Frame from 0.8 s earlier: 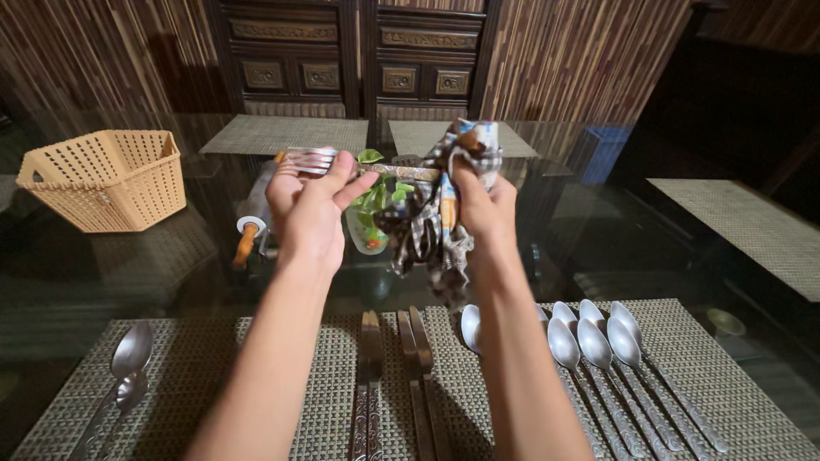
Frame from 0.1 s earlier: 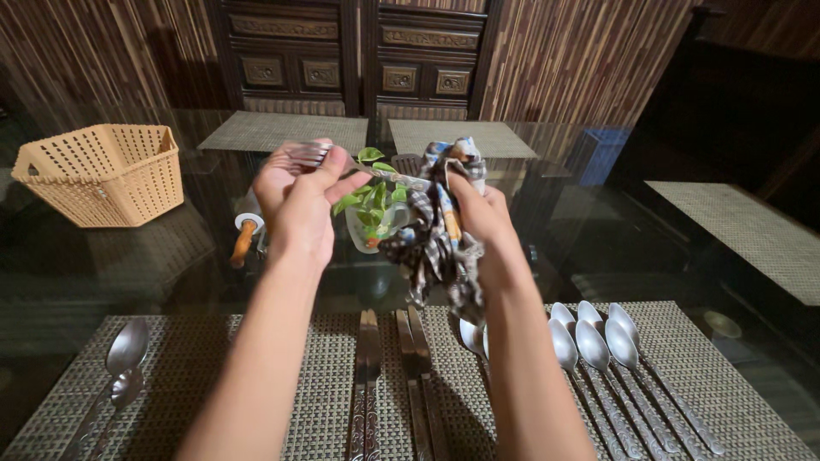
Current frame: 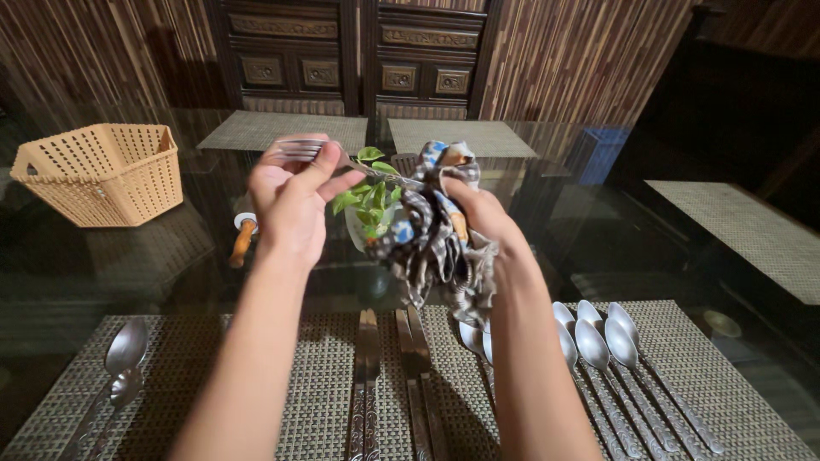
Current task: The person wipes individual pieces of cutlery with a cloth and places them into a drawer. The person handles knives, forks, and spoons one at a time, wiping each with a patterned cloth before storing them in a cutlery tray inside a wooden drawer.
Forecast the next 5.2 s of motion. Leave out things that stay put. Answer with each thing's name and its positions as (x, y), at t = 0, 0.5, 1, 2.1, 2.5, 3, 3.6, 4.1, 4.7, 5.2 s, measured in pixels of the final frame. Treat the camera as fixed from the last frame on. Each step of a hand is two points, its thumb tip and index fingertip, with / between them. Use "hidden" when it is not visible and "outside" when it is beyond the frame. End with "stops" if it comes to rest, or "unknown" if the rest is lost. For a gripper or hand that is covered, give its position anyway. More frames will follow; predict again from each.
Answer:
silver fork: (374, 173) (374, 165) (371, 170) (365, 179) (363, 199) hidden hidden hidden hidden hidden
checkered patterned cloth: (436, 230) (434, 206) (455, 206) (421, 217) (418, 189) (420, 199) (427, 194) stops
left hand: (330, 145)/(323, 141) (319, 140)/(334, 147) (321, 141)/(333, 149) (334, 149)/(340, 159) (367, 152)/(375, 150) (405, 172)/(404, 168) (413, 176)/(416, 170) (390, 180)/(392, 164) (397, 184)/(396, 168) (395, 188)/(400, 170)
right hand: (447, 186)/(432, 196) (444, 189)/(440, 182) (451, 210)/(448, 195) (421, 230)/(409, 197) (420, 184)/(416, 169) (429, 159)/(419, 160) (437, 164)/(427, 161) (429, 161)/(420, 161) (415, 179)/(419, 163) (419, 183)/(418, 169)

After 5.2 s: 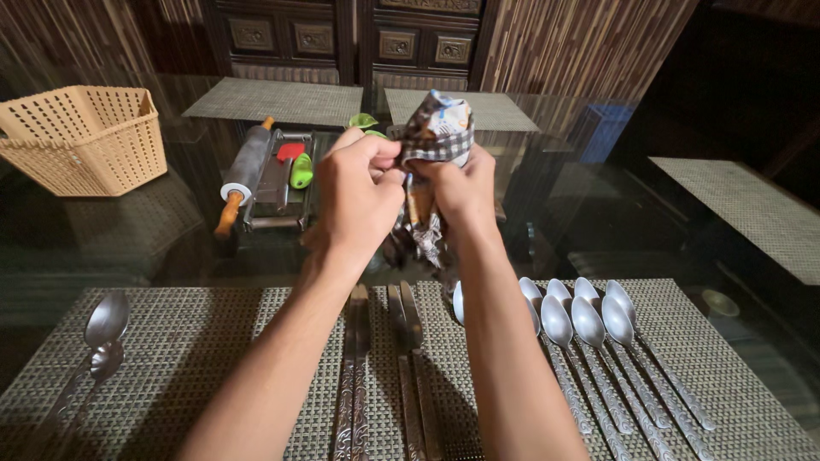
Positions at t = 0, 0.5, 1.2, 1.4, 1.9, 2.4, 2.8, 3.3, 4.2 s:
silver fork: hidden hidden (386, 159) (391, 158) (389, 156) (399, 151) (396, 155) (399, 153) (405, 151)
checkered patterned cloth: (429, 166) (428, 164) (431, 167) (428, 163) (420, 168) (424, 166) (420, 169) (432, 184) (460, 184)
left hand: (395, 165)/(400, 146) (395, 174)/(393, 144) (385, 150)/(386, 150) (392, 149)/(390, 146) (387, 145)/(389, 145) (400, 144)/(402, 144) (395, 149)/(393, 148) (412, 165)/(415, 160) (406, 143)/(409, 145)
right hand: (420, 160)/(420, 146) (418, 159)/(421, 142) (423, 155)/(424, 139) (415, 151)/(417, 140) (407, 161)/(415, 131) (425, 134)/(427, 129) (415, 150)/(413, 143) (448, 126)/(432, 131) (521, 119)/(467, 129)

